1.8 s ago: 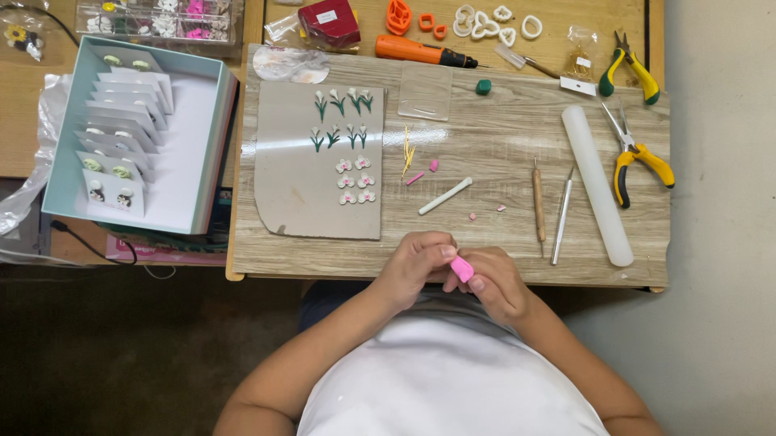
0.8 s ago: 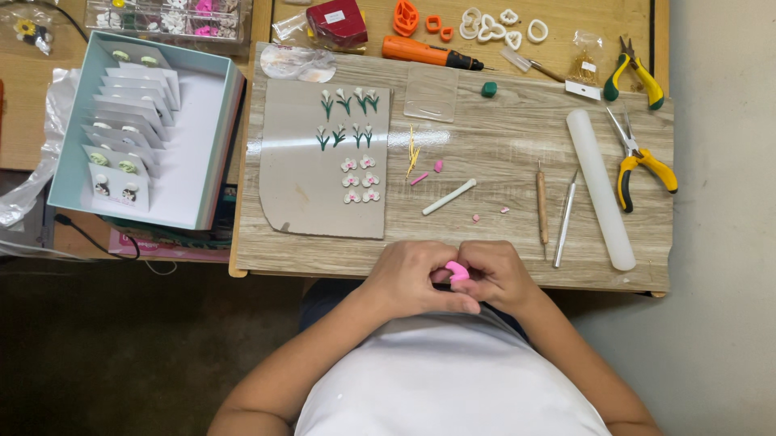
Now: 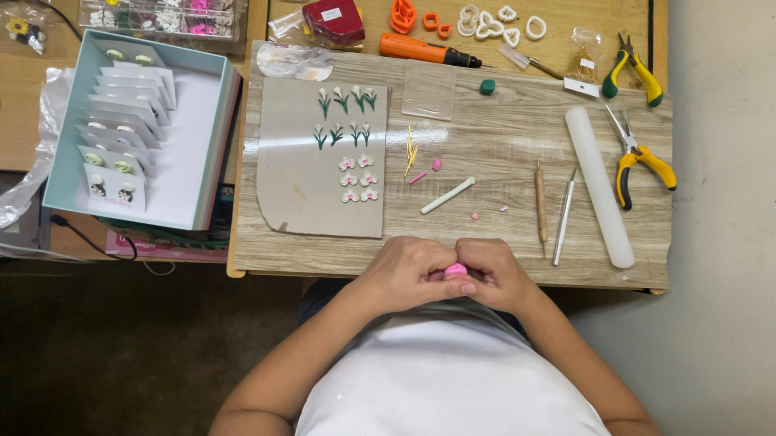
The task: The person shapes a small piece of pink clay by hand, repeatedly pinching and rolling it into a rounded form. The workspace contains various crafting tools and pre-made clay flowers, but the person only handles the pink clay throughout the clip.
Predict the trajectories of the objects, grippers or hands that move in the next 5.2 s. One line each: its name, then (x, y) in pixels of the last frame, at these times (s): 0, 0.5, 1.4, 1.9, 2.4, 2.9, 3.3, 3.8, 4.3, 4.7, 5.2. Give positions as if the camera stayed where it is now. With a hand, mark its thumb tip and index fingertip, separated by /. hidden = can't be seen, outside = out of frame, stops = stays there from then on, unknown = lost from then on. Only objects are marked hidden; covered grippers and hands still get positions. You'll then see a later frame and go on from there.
lump of bright pink clay: (456, 270) (464, 258) (465, 260) (470, 270) (477, 257) (464, 254) (469, 260) (472, 268) (474, 259) (469, 255) (467, 257)
left hand: (474, 289)/(432, 283) (475, 279)/(445, 267) (463, 272)/(454, 255) (467, 284)/(453, 272) (471, 272)/(472, 244) (459, 266)/(451, 247) (464, 270)/(459, 258) (470, 279)/(461, 271) (481, 267)/(467, 269) (472, 258)/(460, 267) (468, 277)/(450, 266)
right hand: (456, 284)/(470, 279) (455, 271)/(472, 262) (468, 271)/(466, 268) (463, 280)/(471, 282) (472, 258)/(474, 273) (466, 254)/(465, 268) (461, 276)/(471, 262) (469, 276)/(481, 280) (479, 260)/(489, 277) (475, 257)/(486, 273) (471, 266)/(479, 289)

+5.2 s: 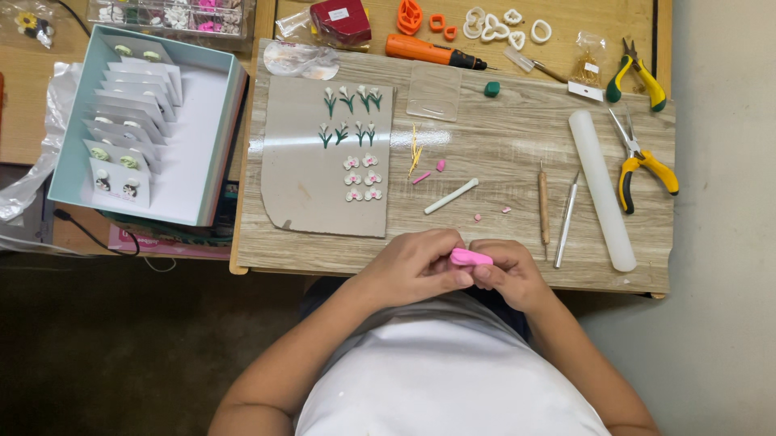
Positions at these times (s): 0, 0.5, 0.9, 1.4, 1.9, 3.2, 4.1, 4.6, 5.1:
lump of bright pink clay: (470, 257) (481, 270) (483, 264) (481, 273) (471, 267) (477, 251) (463, 271) (473, 285) (480, 287)
left hand: (471, 276)/(453, 266) (474, 269)/(470, 281) (473, 250)/(441, 272) (479, 253)/(449, 280) (478, 275)/(463, 289) (497, 233)/(485, 270) (469, 286)/(437, 280) (475, 285)/(455, 304) (479, 291)/(469, 303)
right hand: (473, 266)/(482, 289) (483, 274)/(484, 305) (479, 270)/(478, 297) (488, 289)/(494, 277) (465, 293)/(490, 278) (485, 245)/(480, 276) (476, 253)/(476, 290) (478, 323)/(472, 309) (481, 307)/(488, 313)

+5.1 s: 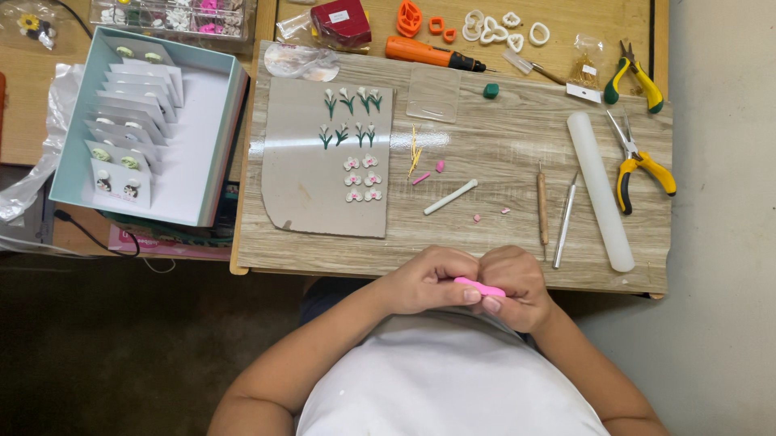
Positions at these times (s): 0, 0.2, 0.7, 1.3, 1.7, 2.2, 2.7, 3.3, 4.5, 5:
lump of bright pink clay: (480, 287) (481, 286) (478, 281) (468, 284) (467, 270) (471, 269) (484, 268) (486, 262) (486, 277) (473, 267)
left hand: (479, 291)/(469, 303) (473, 286)/(469, 300) (464, 267)/(439, 289) (473, 268)/(450, 290) (470, 276)/(450, 288) (476, 274)/(468, 292) (480, 269)/(448, 299) (477, 249)/(447, 286) (476, 258)/(453, 296) (464, 260)/(448, 283)
right hand: (481, 306)/(488, 313) (483, 300)/(487, 319) (475, 296)/(476, 319) (462, 303)/(488, 289) (454, 284)/(489, 285) (462, 288)/(495, 286) (478, 272)/(493, 295) (488, 263)/(494, 293) (480, 278)/(504, 296) (479, 274)/(480, 295)

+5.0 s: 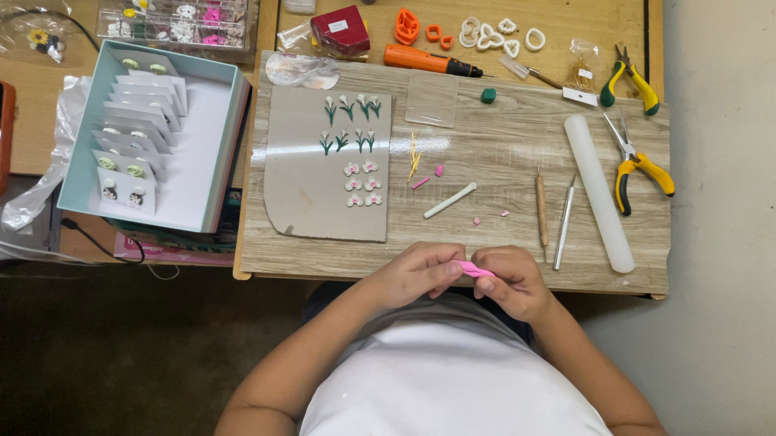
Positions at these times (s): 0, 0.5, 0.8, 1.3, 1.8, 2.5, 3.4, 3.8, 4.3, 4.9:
left hand: (464, 261)/(448, 284) (471, 265)/(438, 281) (462, 254)/(431, 273) (474, 295)/(441, 285) (473, 285)/(449, 292) (472, 255)/(451, 283) (463, 261)/(455, 286) (461, 250)/(443, 279) (472, 276)/(436, 277) (470, 254)/(447, 268)
right hand: (479, 275)/(480, 296) (480, 308)/(474, 301) (460, 281)/(467, 299) (450, 292)/(480, 289) (446, 294)/(480, 283) (475, 267)/(479, 287) (457, 296)/(467, 286) (448, 281)/(474, 282) (442, 274)/(478, 280) (464, 255)/(491, 282)

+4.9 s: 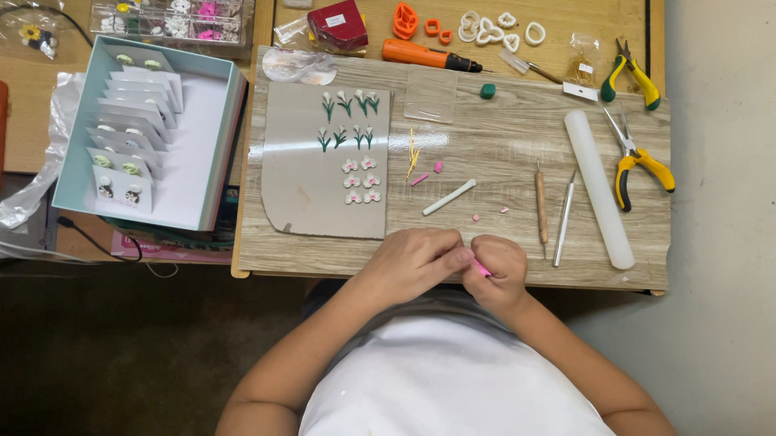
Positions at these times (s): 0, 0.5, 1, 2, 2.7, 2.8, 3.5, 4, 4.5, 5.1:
lump of bright pink clay: (479, 266) (462, 248) (477, 253) (462, 265) (476, 263) (472, 264) (467, 265) (473, 260) (466, 266) (467, 267)
left hand: (469, 252)/(446, 266) (462, 242)/(457, 245) (474, 250)/(468, 251) (466, 265)/(444, 277) (473, 269)/(465, 250) (470, 273)/(460, 266) (462, 256)/(438, 271) (470, 263)/(457, 257) (448, 242)/(440, 270) (476, 278)/(444, 279)
right hand: (462, 253)/(490, 279) (453, 262)/(467, 256) (466, 262)/(482, 277) (455, 278)/(450, 278) (472, 269)/(484, 293) (470, 271)/(482, 295) (467, 276)/(478, 287) (478, 267)/(477, 294) (483, 272)/(469, 271) (461, 284)/(476, 276)

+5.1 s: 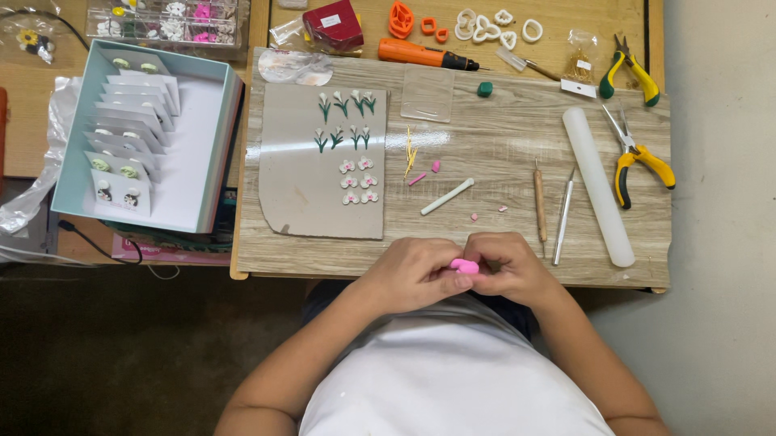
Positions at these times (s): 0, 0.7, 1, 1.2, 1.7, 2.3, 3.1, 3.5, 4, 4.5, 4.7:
lump of bright pink clay: (466, 266) (461, 263) (470, 253) (463, 242) (466, 243) (469, 258) (480, 269) (469, 262) (479, 265) (485, 264) (479, 261)
left hand: (474, 278)/(442, 278) (467, 265)/(443, 279) (469, 244)/(448, 285) (461, 233)/(444, 275) (464, 230)/(445, 269) (463, 244)/(457, 271) (479, 279)/(466, 264) (471, 270)/(441, 275) (477, 257)/(437, 275) (484, 267)/(468, 263) (476, 262)/(464, 264)
right hand: (460, 283)/(475, 275) (457, 283)/(475, 281) (462, 260)/(469, 277) (464, 246)/(467, 269) (469, 240)/(467, 270) (454, 267)/(468, 259) (469, 270)/(485, 277) (481, 273)/(469, 275) (466, 272)/(483, 277) (480, 266)/(493, 280) (474, 265)/(483, 281)

